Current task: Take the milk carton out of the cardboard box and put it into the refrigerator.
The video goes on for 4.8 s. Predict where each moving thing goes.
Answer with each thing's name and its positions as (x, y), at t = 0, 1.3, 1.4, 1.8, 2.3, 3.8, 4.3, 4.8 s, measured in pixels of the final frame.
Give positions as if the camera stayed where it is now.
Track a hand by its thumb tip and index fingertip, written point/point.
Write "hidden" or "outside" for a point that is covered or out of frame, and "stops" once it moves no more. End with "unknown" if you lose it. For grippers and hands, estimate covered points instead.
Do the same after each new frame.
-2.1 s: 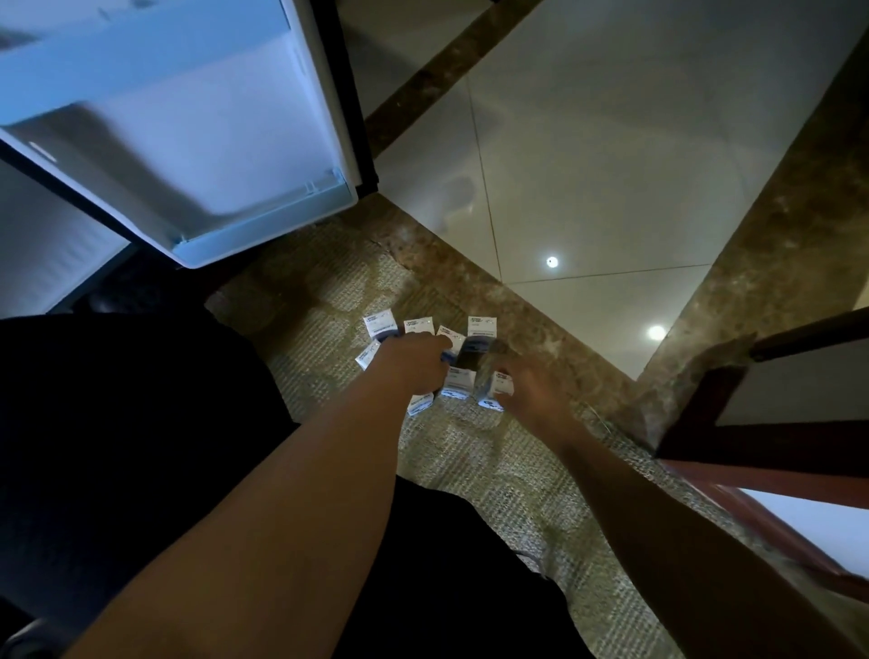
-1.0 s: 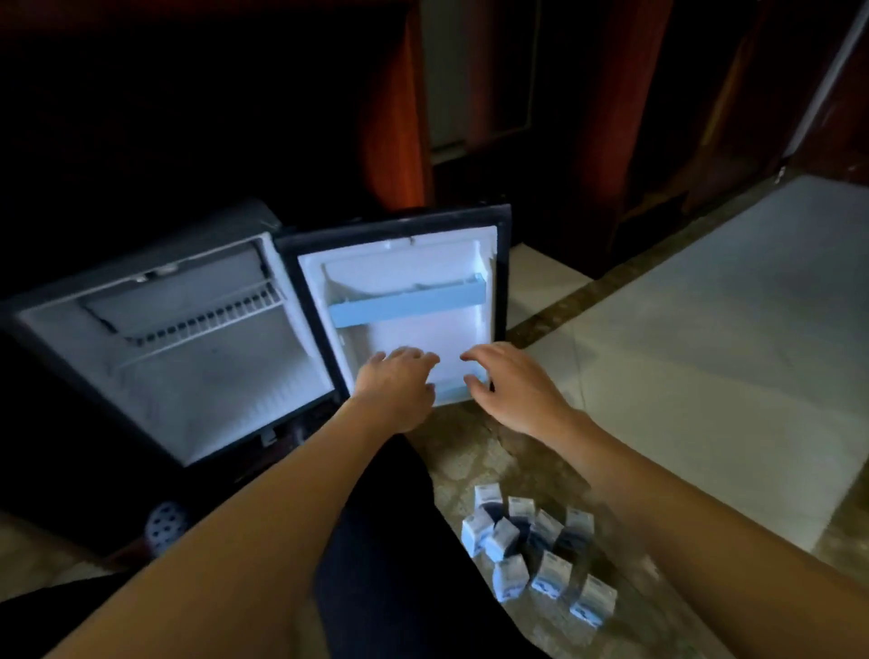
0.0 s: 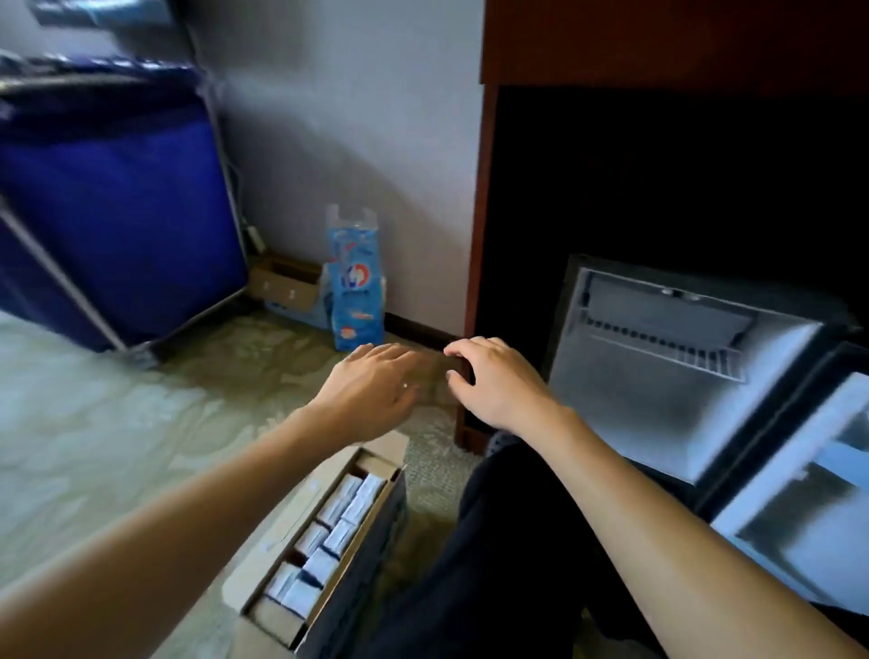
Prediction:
small blue and white milk carton: (300, 598) (300, 598) (300, 598) (298, 597) (306, 595) (352, 484) (491, 361) (596, 337)
small blue and white milk carton: (320, 565) (320, 565) (320, 565) (316, 566) (315, 541) (403, 437) (539, 364) (628, 345)
left hand: (418, 383)/(429, 354) (288, 606)/(293, 576) (288, 605)/(296, 573) (293, 597)/(297, 566) (282, 600)/(307, 565) (357, 474)/(360, 452) (495, 354)/(487, 337) (590, 346)/(589, 331)
right hand: (448, 368)/(445, 345) (311, 570)/(312, 542) (311, 569)/(313, 543) (312, 569)/(313, 533) (314, 547)/(317, 516) (407, 421)/(402, 396) (550, 358)/(537, 331) (633, 352)/(629, 321)

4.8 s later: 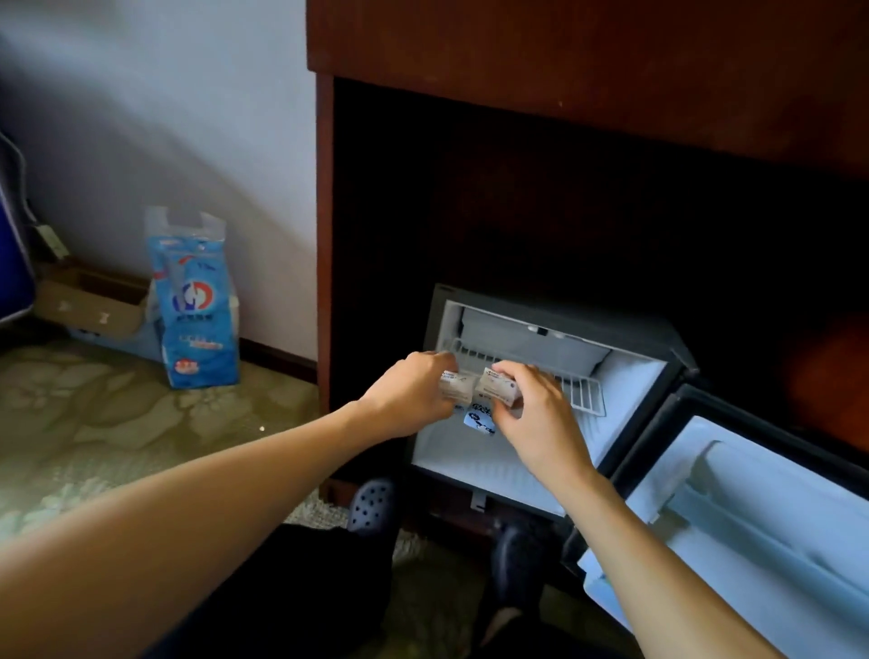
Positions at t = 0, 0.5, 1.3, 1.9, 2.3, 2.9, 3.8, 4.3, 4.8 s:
small blue and white milk carton: (456, 391) (481, 368) (488, 348) (492, 338) stops
small blue and white milk carton: (490, 401) (509, 374) (515, 358) (517, 347) stops
left hand: (451, 400)/(451, 381) (477, 377)/(483, 358) (488, 365)/(485, 335) (488, 356)/(485, 341) (487, 352)/(475, 342) (478, 401)/(475, 366) (115, 567)/(129, 504) outside outside
right hand: (497, 406)/(492, 370) (515, 390)/(511, 361) (503, 374)/(516, 354) (505, 363)/(517, 363) (505, 353)/(520, 358) (501, 406)/(523, 376) (147, 532)/(174, 468) outside outside

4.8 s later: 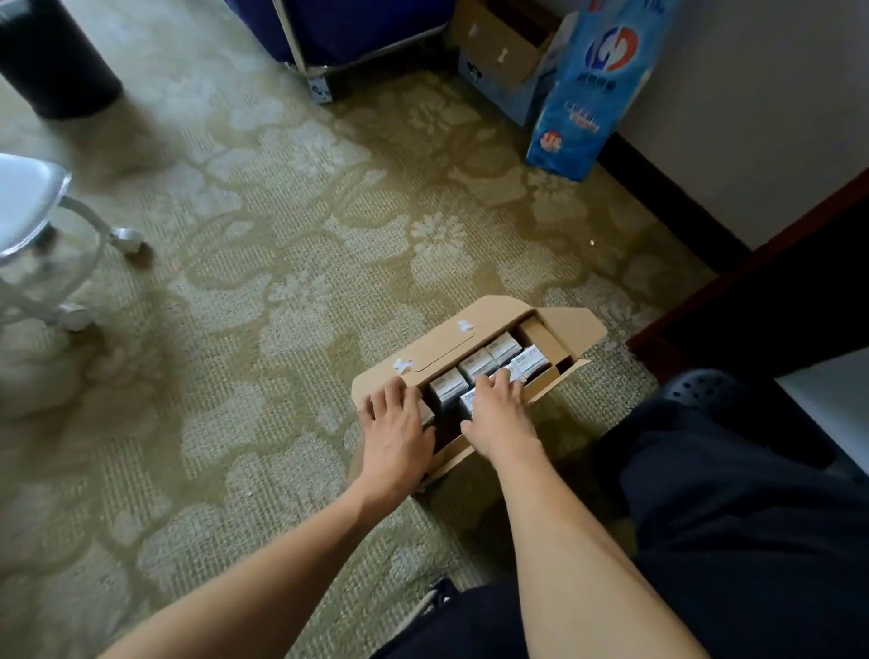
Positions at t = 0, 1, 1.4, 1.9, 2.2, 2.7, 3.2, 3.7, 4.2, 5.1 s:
small blue and white milk carton: (424, 413) (421, 421) (457, 432) (842, 367) outside outside outside outside outside outside
small blue and white milk carton: (471, 401) (450, 431) (492, 410) outside outside outside outside outside outside outside
left hand: (429, 426)/(415, 396) (416, 421)/(422, 397) (453, 413)/(460, 376) (735, 320)/(781, 276) outside outside outside outside outside outside
right hand: (468, 412)/(480, 378) (465, 439)/(458, 406) (498, 396)/(494, 369) (806, 324)/(802, 279) outside outside outside outside outside outside

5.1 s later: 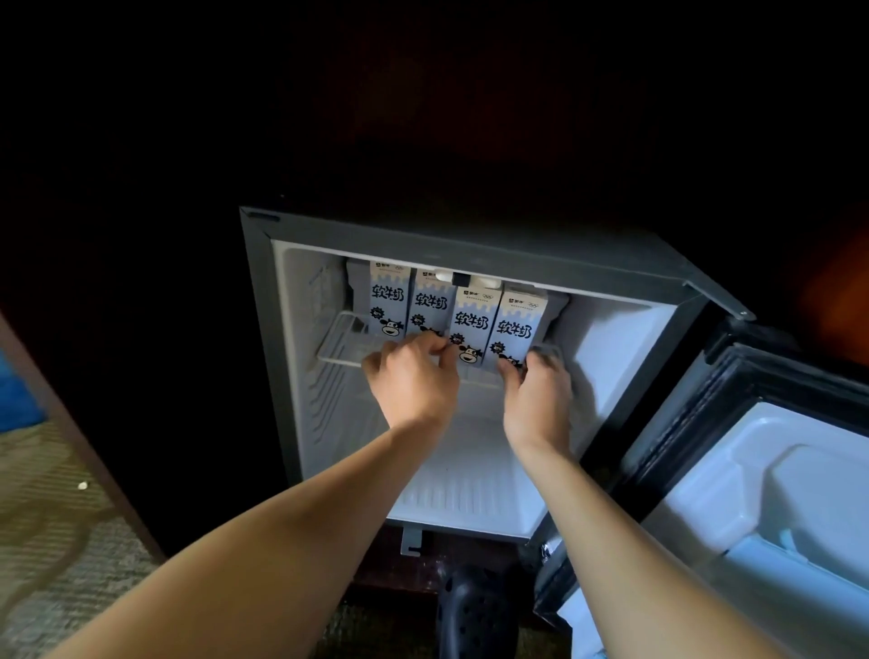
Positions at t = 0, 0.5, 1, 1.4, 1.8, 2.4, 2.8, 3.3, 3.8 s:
left hand: (446, 341)/(442, 345) (439, 339)/(439, 354) (436, 351)/(442, 357) (419, 427)/(420, 370) (35, 564)/(96, 425) unknown
right hand: (506, 357)/(518, 370) (504, 348)/(519, 357) (505, 360)/(520, 357) (448, 427)/(459, 378) (160, 524)/(201, 397) unknown

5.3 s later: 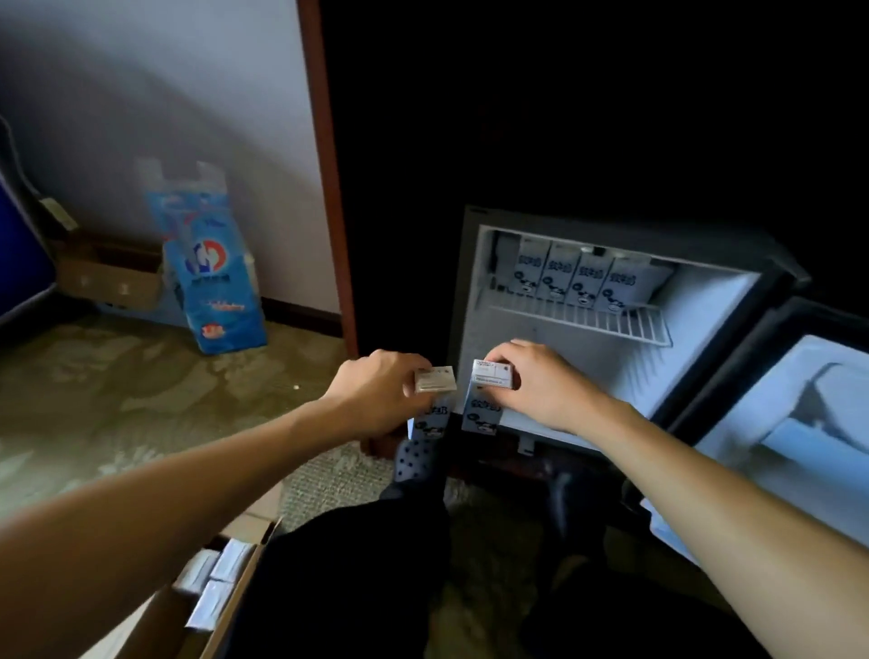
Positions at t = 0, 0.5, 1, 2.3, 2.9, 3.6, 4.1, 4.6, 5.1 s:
small blue and white milk carton: (432, 401) (510, 381) (512, 375) (498, 351) stops
small blue and white milk carton: (486, 397) (531, 396) (533, 384) (522, 356) stops
small blue and white milk carton: (197, 571) hidden hidden hidden hidden hidden (195, 570) (221, 555) (203, 594)
small blue and white milk carton: (209, 605) (209, 605) (209, 605) (209, 605) (209, 605) (209, 605) (206, 607) (215, 608) (198, 619)
left hand: (440, 391)/(434, 378) (508, 371)/(508, 357) (502, 370)/(509, 347) (499, 380)/(491, 372) (467, 417)/(468, 377) (172, 543)/(186, 486) (160, 633)/(172, 591) (191, 621)/(205, 551) (189, 609)/(204, 559)
right hand: (486, 389)/(485, 369) (545, 390)/(536, 370) (537, 378)/(539, 356) (518, 380)/(527, 378) (486, 410)/(485, 381) (174, 530)/(182, 481) (195, 595)/(203, 568) (209, 617)/(217, 559) (171, 641)/(195, 585)

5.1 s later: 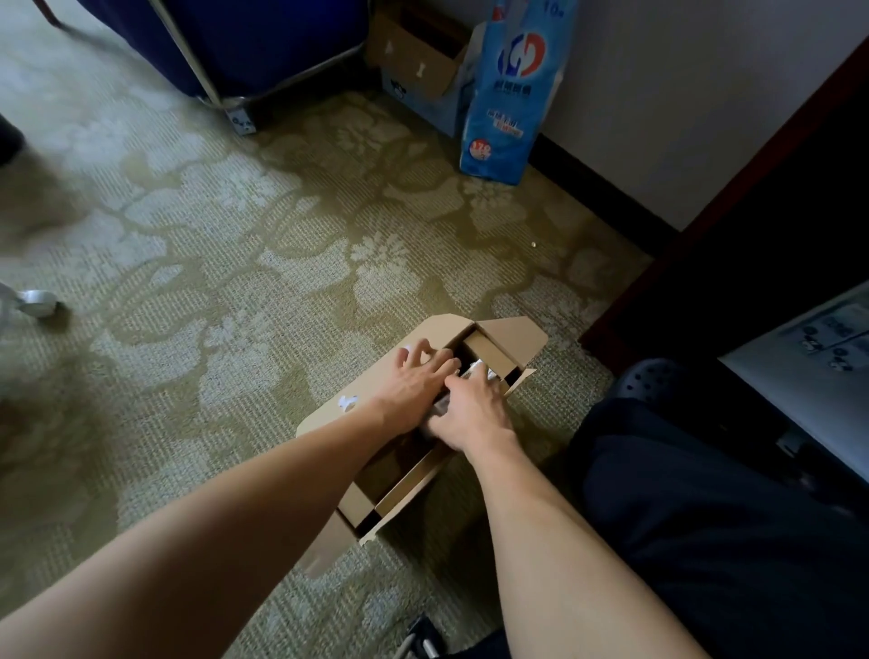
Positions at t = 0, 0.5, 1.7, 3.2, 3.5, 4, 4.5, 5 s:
small blue and white milk carton: (440, 389) (421, 414) (673, 373) outside (847, 373) (845, 372) outside outside
small blue and white milk carton: (440, 406) (440, 415) outside outside outside outside outside outside
left hand: (438, 396)/(456, 365) (414, 412)/(436, 375) (765, 330)/(688, 314) (868, 402)/outside (831, 368)/outside (808, 367)/outside (863, 386)/outside outside
right hand: (432, 414)/(450, 382) (453, 418)/(440, 386) (859, 342)/outside outside outside outside outside outside

